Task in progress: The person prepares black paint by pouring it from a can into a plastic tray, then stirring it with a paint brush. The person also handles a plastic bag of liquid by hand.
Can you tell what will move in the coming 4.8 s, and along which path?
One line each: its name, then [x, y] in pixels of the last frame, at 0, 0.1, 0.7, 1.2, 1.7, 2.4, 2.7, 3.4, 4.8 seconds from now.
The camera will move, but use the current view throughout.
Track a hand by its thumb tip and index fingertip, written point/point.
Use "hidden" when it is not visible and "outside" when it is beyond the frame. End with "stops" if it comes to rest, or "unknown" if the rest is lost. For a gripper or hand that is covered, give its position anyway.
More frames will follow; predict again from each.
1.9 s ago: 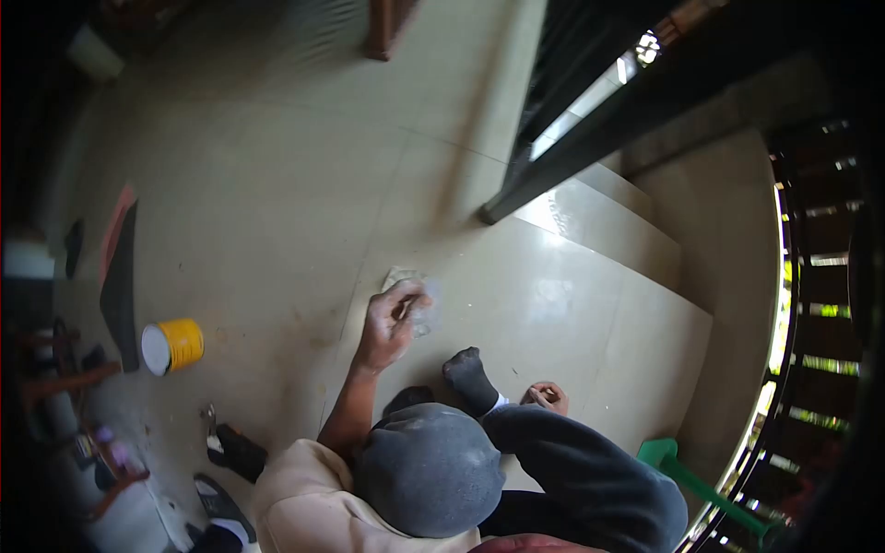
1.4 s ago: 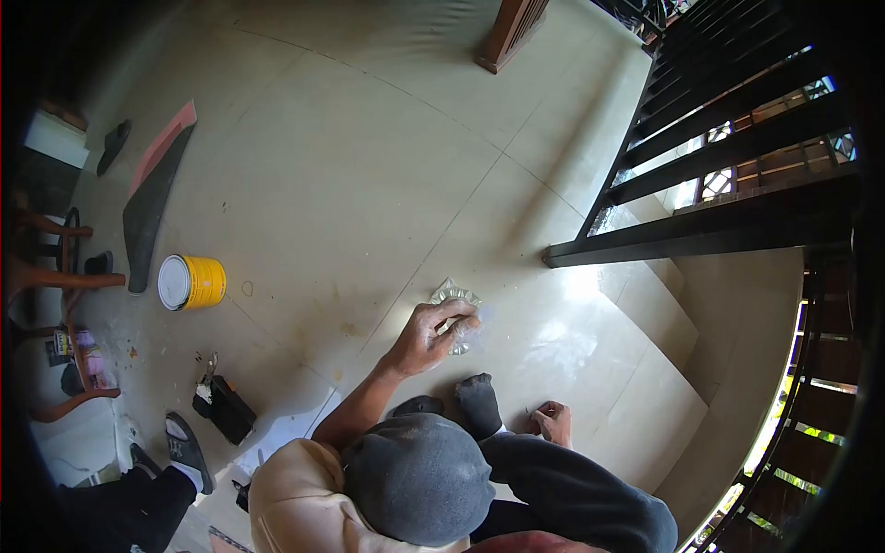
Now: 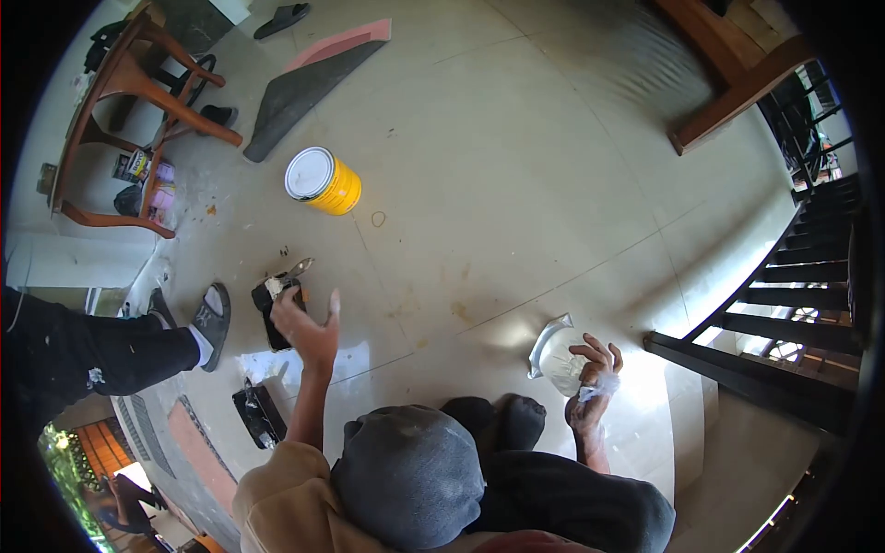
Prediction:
clear plastic bag of liquid: [563, 358] [562, 358] [566, 357] [565, 357] [582, 371] [598, 411] [591, 407] [578, 388] [567, 377]
plastic tray of black paint: [281, 312] [281, 312] [283, 310] [335, 294] [458, 266] [534, 278] [530, 282] stops
paint brush: [281, 282] [281, 282] [281, 281] [354, 269] [492, 257] [566, 273] stops
left hand: [337, 297]/[296, 289] [319, 315]/[267, 314] [304, 328]/[252, 325] [352, 325]/[298, 293] [453, 302]/[422, 241] [521, 324]/[508, 247] [520, 335]/[499, 256] [553, 410]/[570, 363] [584, 369]/[582, 382]
right hand: [588, 370]/[579, 379] [588, 374]/[580, 381] [600, 371]/[588, 371] [596, 368]/[590, 373] [622, 406]/[613, 384] [638, 444]/[630, 419] [630, 436]/[624, 401] [577, 397]/[580, 399] [540, 413]/[587, 347]

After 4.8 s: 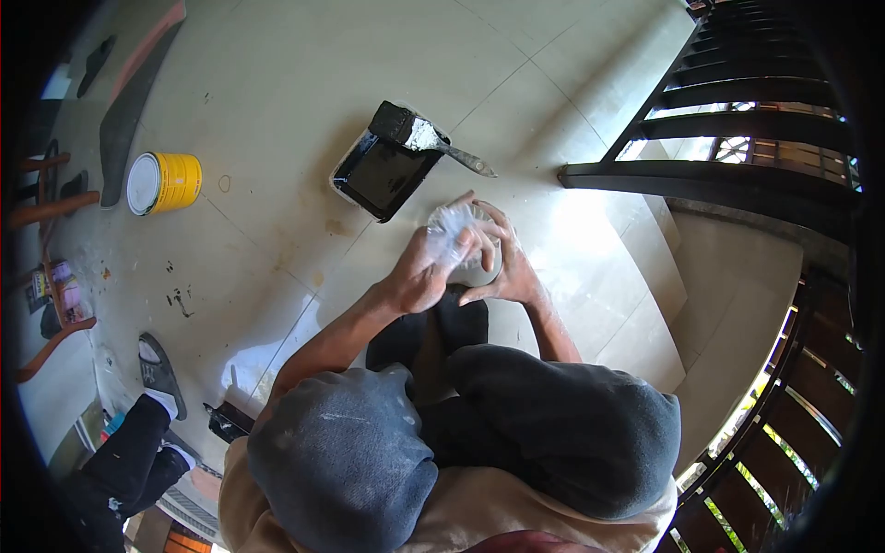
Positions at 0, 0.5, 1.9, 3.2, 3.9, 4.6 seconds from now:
clear plastic bag of liquid: [466, 249] [446, 302] [429, 277] [429, 269] [452, 259] [444, 260]
left hand: [467, 233]/[477, 248] [477, 298]/[512, 295] [406, 188]/[404, 218] [403, 179]/[408, 205] [400, 171]/[409, 195] [399, 171]/[409, 195]
right hand: [462, 300]/[483, 205] [523, 293]/[427, 276] [471, 245]/[405, 276] [475, 237]/[418, 264] [476, 242]/[445, 264] [464, 246]/[433, 265]

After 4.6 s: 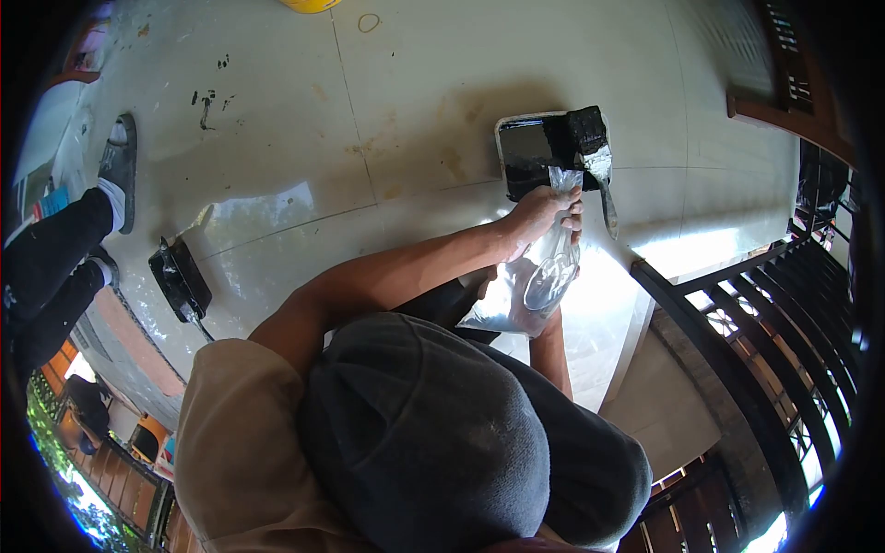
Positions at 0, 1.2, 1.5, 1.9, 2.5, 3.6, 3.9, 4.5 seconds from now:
clear plastic bag of liquid: [538, 275] [537, 274] [538, 274] [538, 275] [546, 273] [538, 274] [544, 273] [553, 265]
left hand: [582, 185]/[570, 210] [581, 183]/[571, 208] [580, 182]/[571, 208] [580, 183]/[570, 207] [602, 194]/[589, 217] [589, 185]/[574, 212] [599, 200]/[585, 223] [599, 205]/[586, 227]

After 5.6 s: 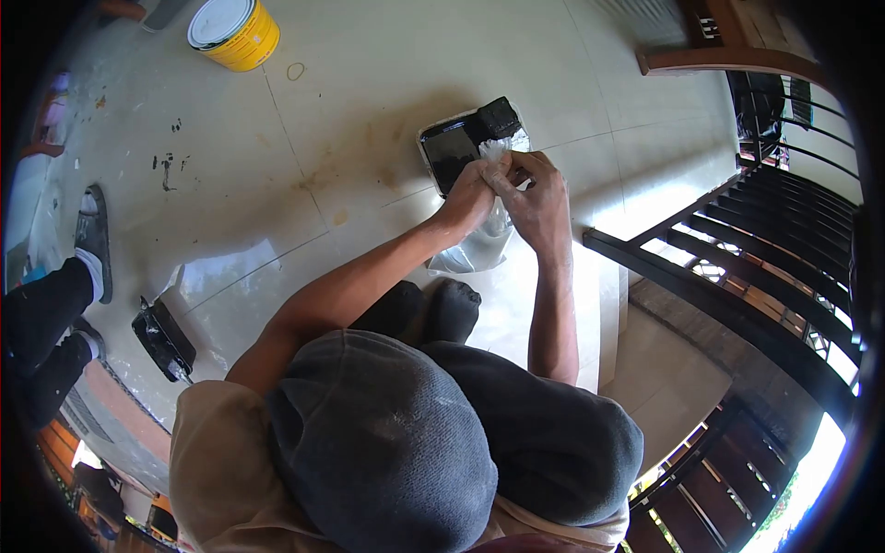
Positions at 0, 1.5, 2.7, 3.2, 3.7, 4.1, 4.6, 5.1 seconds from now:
left hand: [508, 150]/[520, 179] [493, 172]/[500, 190] [484, 161]/[494, 174] [481, 161]/[488, 178] [476, 164]/[483, 179] [481, 166]/[486, 179] [471, 162]/[473, 185] [467, 167]/[470, 192]
right hand: [486, 172]/[507, 160] [498, 182]/[488, 172] [483, 137]/[488, 144] [484, 149]/[469, 149] [471, 146]/[473, 156] [485, 135]/[483, 144] [524, 127]/[527, 124] [514, 151]/[520, 135]

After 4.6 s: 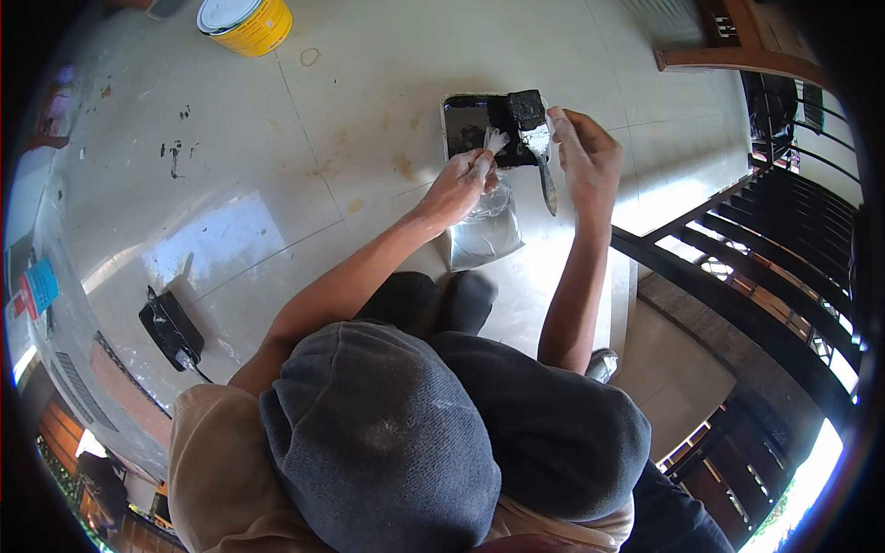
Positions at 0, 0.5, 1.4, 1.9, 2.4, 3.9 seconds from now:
clear plastic bag of liquid: [484, 221] [493, 226] [501, 255] [469, 217] [465, 215] [443, 210]
left hand: [492, 153]/[493, 176] [488, 158]/[490, 183] [501, 262]/[506, 256] [476, 231]/[484, 212] [458, 228]/[469, 224] [432, 194]/[449, 185]
right hand: [548, 119]/[549, 116] [536, 143]/[542, 127] [516, 269]/[504, 246] [478, 229]/[470, 211] [476, 236]/[487, 222] [470, 243]/[480, 228]

